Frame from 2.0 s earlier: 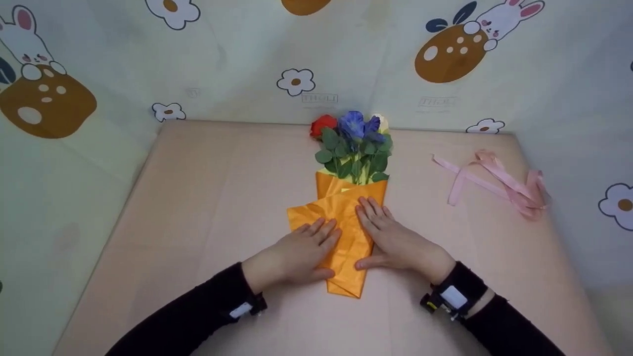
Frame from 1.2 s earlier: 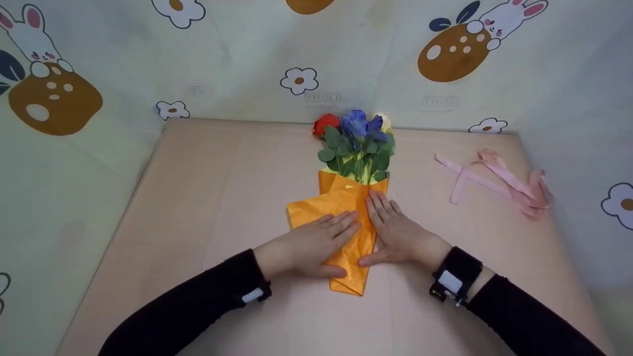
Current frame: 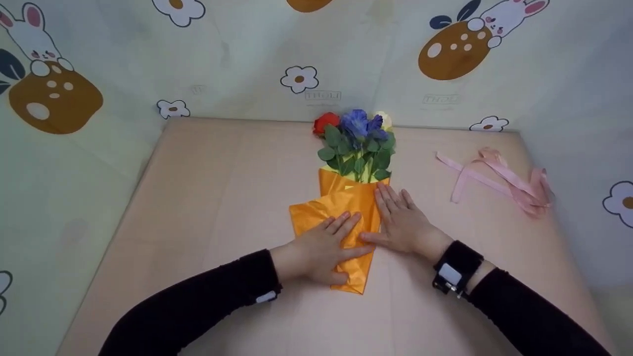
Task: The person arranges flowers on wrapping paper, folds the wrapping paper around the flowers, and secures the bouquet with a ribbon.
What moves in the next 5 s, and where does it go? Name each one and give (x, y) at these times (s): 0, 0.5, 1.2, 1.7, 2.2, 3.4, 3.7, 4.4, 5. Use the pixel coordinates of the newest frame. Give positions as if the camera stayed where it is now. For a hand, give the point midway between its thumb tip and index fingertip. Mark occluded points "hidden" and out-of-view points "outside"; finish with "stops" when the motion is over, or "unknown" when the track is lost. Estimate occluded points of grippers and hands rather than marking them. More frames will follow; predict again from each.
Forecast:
right hand: (363, 217) (368, 203) (371, 198) (364, 223) unknown

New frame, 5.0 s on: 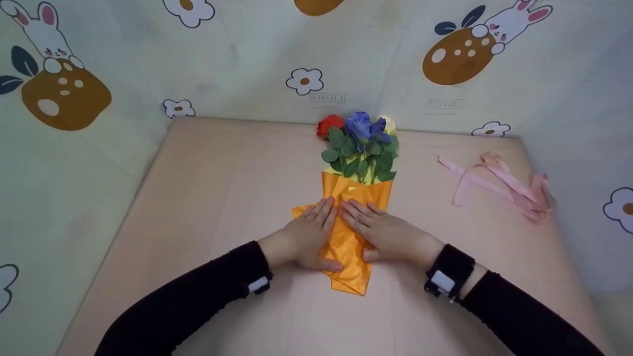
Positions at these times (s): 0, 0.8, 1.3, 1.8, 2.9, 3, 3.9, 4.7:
left hand: (337, 239) (330, 202) (339, 233) (336, 244) (316, 236) (324, 239) unknown
right hand: (345, 236) (343, 234) (341, 236) (341, 249) unknown

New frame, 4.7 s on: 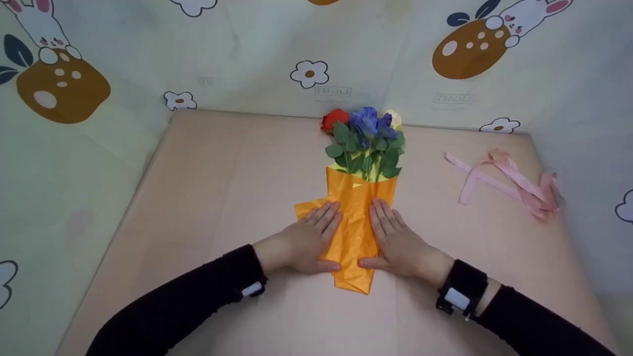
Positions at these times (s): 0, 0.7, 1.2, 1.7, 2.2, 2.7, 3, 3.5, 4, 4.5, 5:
pink ribbon: (517, 184) (517, 184) (517, 184) (517, 184) (517, 184) (517, 184) (517, 184) (497, 174) (488, 172) (435, 170) (365, 194)

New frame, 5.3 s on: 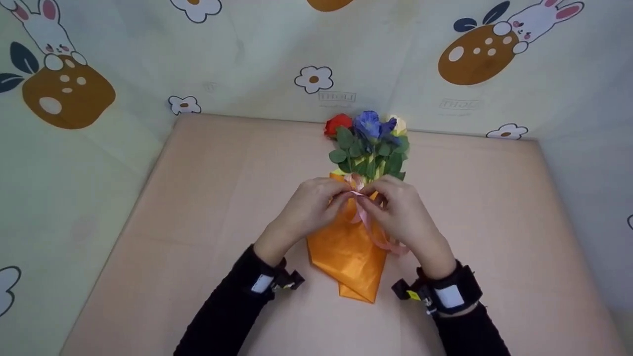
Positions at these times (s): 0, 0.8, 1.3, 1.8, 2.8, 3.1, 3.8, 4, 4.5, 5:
pink ribbon: (364, 206) (381, 170) (382, 169) (377, 202) (373, 202) (374, 200) (375, 195) (375, 193) (375, 190) (376, 185)
left hand: (349, 197) (256, 156) (211, 163) (218, 180) (310, 203) (311, 207) (304, 197) (297, 186) (282, 180) (266, 179)
right hand: (356, 202) (428, 182) (476, 173) (463, 182) (403, 215) (405, 205) (419, 206) (417, 202) (412, 203) (453, 198)

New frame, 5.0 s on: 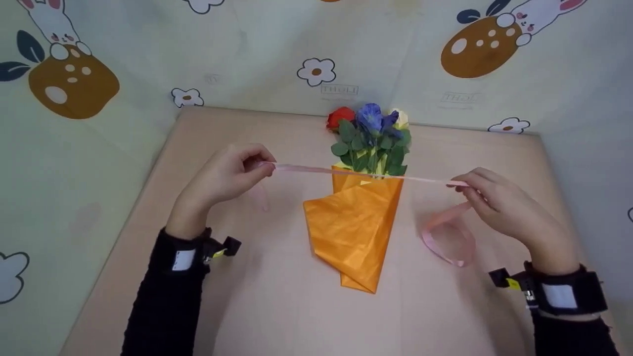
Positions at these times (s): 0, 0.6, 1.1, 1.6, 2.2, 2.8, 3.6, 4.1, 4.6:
pink ribbon: (378, 176) (378, 178) (369, 222) (371, 241) (373, 271) (367, 290) stops
left hand: (269, 170) (246, 156) (254, 199) (250, 226) (274, 249) (280, 279) (307, 234) (332, 253) (327, 253)
right hand: (454, 189) (503, 185) (472, 216) (486, 247) (428, 263) (418, 294) (400, 240) (383, 237) (375, 231)

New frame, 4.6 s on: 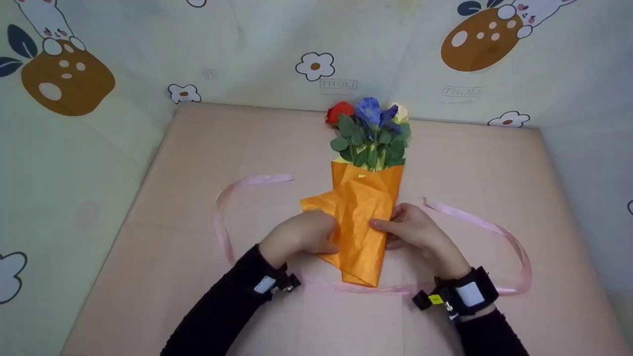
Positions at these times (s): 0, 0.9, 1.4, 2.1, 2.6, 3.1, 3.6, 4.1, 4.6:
flower bouquet in orange wrapping paper: (365, 190) (365, 187) (365, 185) (363, 183) (363, 183) (363, 192) (363, 202) (361, 212) (359, 218)
left hand: (327, 249) (327, 231) (324, 219) (339, 211) (342, 211) (340, 205) (332, 196) (332, 202) (330, 215)
right hand: (376, 226) (357, 213) (353, 211) (351, 208) (352, 210) (350, 224) (353, 240) (353, 252) (373, 274)

